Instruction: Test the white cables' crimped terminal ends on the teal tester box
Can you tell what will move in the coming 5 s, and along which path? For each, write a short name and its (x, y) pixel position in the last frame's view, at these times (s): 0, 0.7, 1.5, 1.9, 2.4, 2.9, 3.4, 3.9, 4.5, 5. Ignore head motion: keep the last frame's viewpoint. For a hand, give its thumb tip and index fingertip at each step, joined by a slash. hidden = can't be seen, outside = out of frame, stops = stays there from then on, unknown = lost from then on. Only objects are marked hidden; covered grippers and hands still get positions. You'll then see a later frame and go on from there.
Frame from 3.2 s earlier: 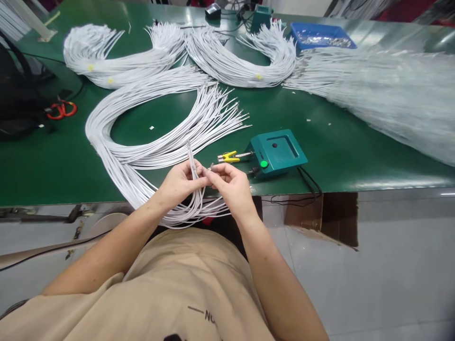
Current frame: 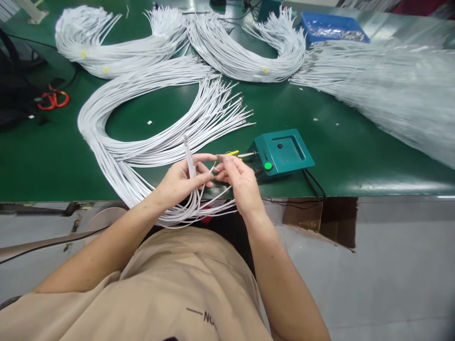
bunch of white cables: (194, 186) (201, 181) (203, 182) (204, 182) (196, 183) (194, 189) stops
left hand: (214, 175)/(216, 159) (220, 167)/(219, 155) (222, 165)/(219, 153) (221, 167)/(219, 156) (213, 167)/(212, 160) (211, 178)/(211, 166) (216, 183)/(202, 174) (217, 182)/(200, 176) (216, 183)/(198, 179) (210, 181)/(197, 178)
right hand: (223, 159)/(215, 163) (229, 158)/(228, 154) (243, 155)/(235, 157) (240, 153)/(233, 152) (206, 187)/(203, 191) (209, 186)/(210, 192) (217, 168)/(214, 170) (216, 170)/(213, 173) (213, 171)/(213, 172) (215, 175)/(215, 175)

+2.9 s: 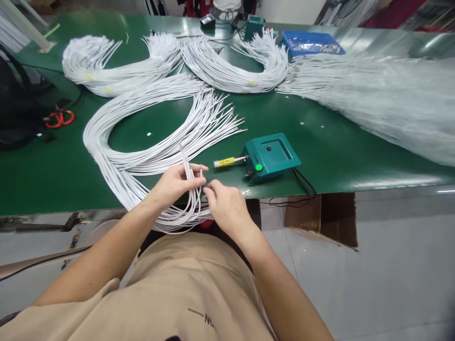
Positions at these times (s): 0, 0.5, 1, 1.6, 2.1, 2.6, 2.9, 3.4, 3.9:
left hand: (207, 180)/(207, 169) (212, 185)/(199, 177) (213, 183)/(197, 178) (212, 184)/(195, 181) (207, 183)/(194, 181) (207, 181)/(195, 180) (208, 182)/(196, 179) (211, 184)/(216, 170) (209, 174)/(211, 161)
right hand: (206, 189)/(207, 194) (212, 170)/(210, 173) (211, 173)/(209, 175) (208, 173)/(208, 174) (211, 177)/(211, 177) (221, 163)/(208, 166) (215, 166)/(206, 173) (213, 175)/(209, 180) (219, 161)/(212, 166)

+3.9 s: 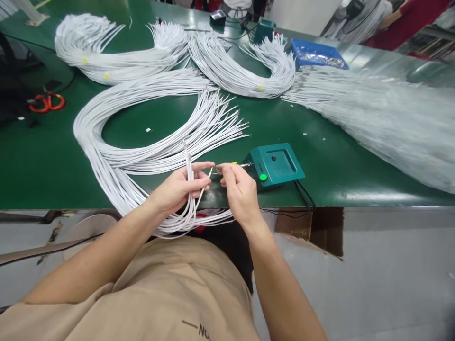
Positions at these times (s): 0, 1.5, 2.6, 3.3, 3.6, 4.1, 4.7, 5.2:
left hand: (212, 182)/(214, 167) (217, 179)/(215, 167) (206, 181)/(204, 172) (216, 189)/(205, 175) (216, 189)/(200, 182) (211, 186)/(198, 181) (213, 186)/(218, 172) (217, 176)/(216, 163)
right hand: (223, 169)/(215, 173) (233, 165)/(228, 157) (206, 199)/(206, 212) (217, 178)/(216, 186) (218, 170)/(211, 172) (217, 178)/(216, 184) (218, 179)/(213, 184) (236, 167)/(233, 168)

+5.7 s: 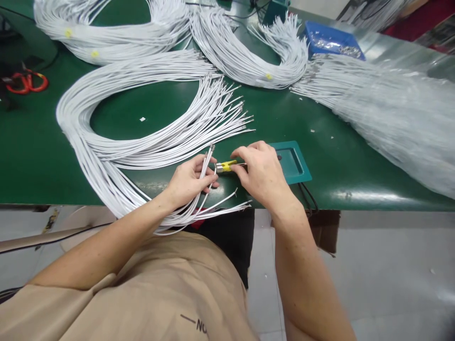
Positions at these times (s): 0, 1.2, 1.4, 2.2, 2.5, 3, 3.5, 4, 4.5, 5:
bunch of white cables: (198, 190) (189, 203) (189, 201) (188, 200) (190, 199) (190, 197) (194, 195) (197, 190) (196, 193) (188, 196)
yellow alligator clip: (226, 167) (222, 173) (221, 174) hidden hidden hidden (229, 168) (228, 168) (231, 172) (236, 178)
left hand: (220, 176)/(216, 164) (213, 189)/(213, 173) (210, 188)/(210, 172) (212, 187)/(209, 172) (212, 186)/(210, 173) (211, 184)/(210, 170) (219, 179)/(214, 163) (221, 176)/(215, 163) (216, 178)/(212, 164) (208, 182)/(207, 174)
right hand: (238, 162)/(234, 161) (220, 180)/(216, 183) (226, 175)/(220, 174) (218, 171)/(212, 174) (215, 177)/(213, 179) (220, 172)/(216, 170) (236, 167)/(233, 164) (242, 164)/(237, 166) (218, 176)/(215, 177) (201, 208)/(197, 212)

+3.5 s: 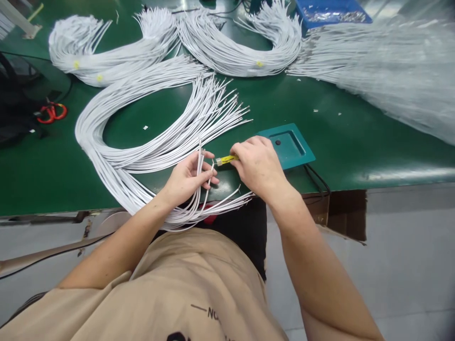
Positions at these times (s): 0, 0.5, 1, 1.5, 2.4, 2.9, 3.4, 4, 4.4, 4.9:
bunch of white cables: (197, 189) (200, 185) (199, 186) (192, 191) (195, 198) (193, 198) (191, 198) stops
left hand: (219, 171)/(213, 158) (221, 168)/(214, 157) (217, 171)/(212, 158) (208, 175)/(208, 168) (214, 190)/(199, 186) (215, 187)/(198, 186) (215, 185)/(196, 185) (210, 183)/(195, 185) (207, 182)/(195, 184) (212, 183)/(217, 164)
right hand: (235, 158)/(232, 155) (241, 155)/(236, 157) (216, 168)/(214, 170) (206, 201)/(203, 205) (222, 166)/(216, 170) (217, 169)/(214, 173) (217, 165)/(211, 162) (218, 175)/(217, 170) (219, 179)/(216, 179) (216, 175)/(212, 183)

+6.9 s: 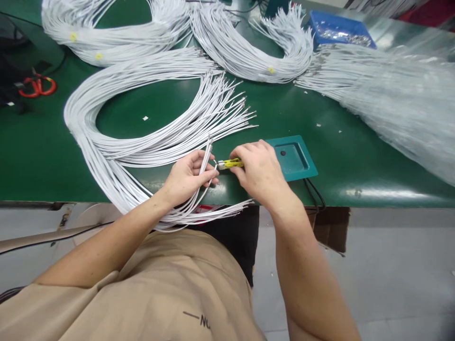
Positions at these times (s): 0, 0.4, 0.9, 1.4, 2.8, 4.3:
bunch of white cables: (198, 187) (199, 186) (200, 188) (193, 186) (189, 194) (190, 192)
left hand: (220, 172)/(213, 161) (221, 170)/(212, 160) (221, 174)/(215, 163) (210, 167)/(209, 158) (214, 181)/(195, 176) (214, 179)/(217, 159)
right hand: (233, 165)/(229, 163) (244, 162)/(237, 162) (240, 160)/(234, 153) (193, 202)/(191, 207) (215, 170)/(214, 178) (217, 172)/(213, 178)

